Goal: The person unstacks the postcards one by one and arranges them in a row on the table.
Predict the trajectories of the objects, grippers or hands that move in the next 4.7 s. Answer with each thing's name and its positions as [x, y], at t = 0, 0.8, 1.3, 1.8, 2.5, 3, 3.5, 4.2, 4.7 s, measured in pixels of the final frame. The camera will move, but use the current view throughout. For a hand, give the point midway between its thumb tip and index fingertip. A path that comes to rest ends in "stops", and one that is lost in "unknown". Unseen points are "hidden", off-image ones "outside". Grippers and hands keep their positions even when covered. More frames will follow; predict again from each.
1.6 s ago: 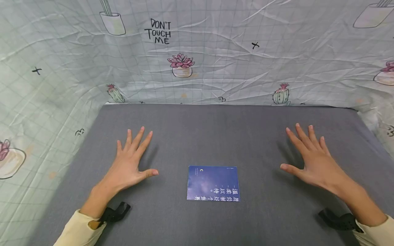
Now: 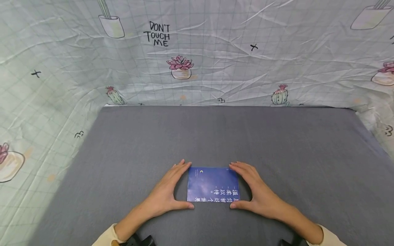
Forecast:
blue postcard: [213, 184] [214, 184] [214, 184] [206, 177] [185, 156] [175, 144] [164, 136] [155, 134] [153, 137]
left hand: [190, 186] [192, 186] [191, 184] [183, 176] [161, 155] [154, 145] [146, 137] [138, 135] [137, 137]
right hand: [229, 187] [228, 187] [230, 188] [228, 181] [206, 159] [194, 146] [183, 138] [169, 134] [167, 137]

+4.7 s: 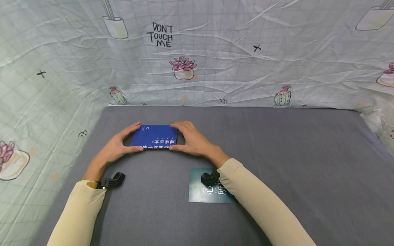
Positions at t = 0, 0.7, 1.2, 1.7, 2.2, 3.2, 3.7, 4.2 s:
right hand: [169, 137] [168, 138] [168, 142] [168, 142] [167, 142] [199, 152] [216, 170] [227, 181]

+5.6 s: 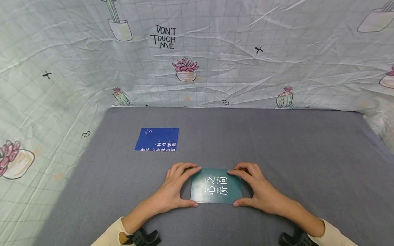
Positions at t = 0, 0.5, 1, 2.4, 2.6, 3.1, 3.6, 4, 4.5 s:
green postcard with four large characters: [217, 186] [217, 184] [217, 183] [214, 166] [212, 160] [208, 148] [206, 141] [203, 138] [202, 138]
left hand: [199, 188] [199, 187] [197, 184] [192, 167] [190, 161] [187, 150] [186, 142] [185, 139] [184, 139]
right hand: [230, 190] [231, 188] [231, 188] [232, 173] [231, 167] [226, 155] [222, 147] [219, 144] [216, 142]

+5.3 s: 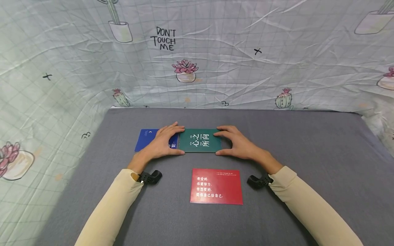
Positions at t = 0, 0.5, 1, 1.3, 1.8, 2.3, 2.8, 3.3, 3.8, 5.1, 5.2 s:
left hand: [183, 141] [183, 141] [183, 141] [183, 141] [183, 141] [184, 139] [190, 152] [196, 172] [198, 183] [199, 187] [199, 187]
right hand: [215, 145] [215, 145] [214, 144] [214, 145] [214, 145] [216, 143] [223, 154] [230, 171] [231, 182] [230, 191] [230, 191]

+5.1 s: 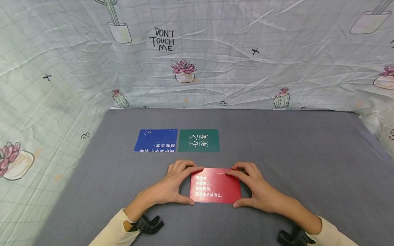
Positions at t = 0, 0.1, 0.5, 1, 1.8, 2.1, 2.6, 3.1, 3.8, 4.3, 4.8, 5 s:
red postcard: [215, 185] [215, 185] [215, 183] [215, 178] [226, 161] [232, 153] [240, 144] [243, 139] stops
left hand: [198, 186] [198, 186] [198, 185] [197, 179] [206, 165] [212, 156] [221, 146] [225, 141] stops
right hand: [229, 190] [229, 190] [228, 189] [231, 183] [244, 166] [250, 158] [258, 149] [259, 143] stops

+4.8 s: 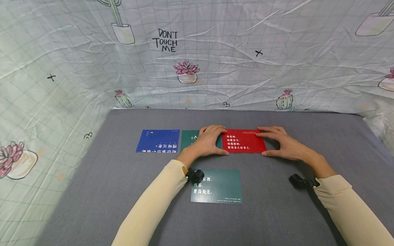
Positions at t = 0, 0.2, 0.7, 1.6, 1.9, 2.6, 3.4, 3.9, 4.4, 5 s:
right hand: [259, 145] [259, 145] [259, 145] [259, 145] [259, 145] [261, 142] [255, 160] [247, 177] [239, 185] [234, 186]

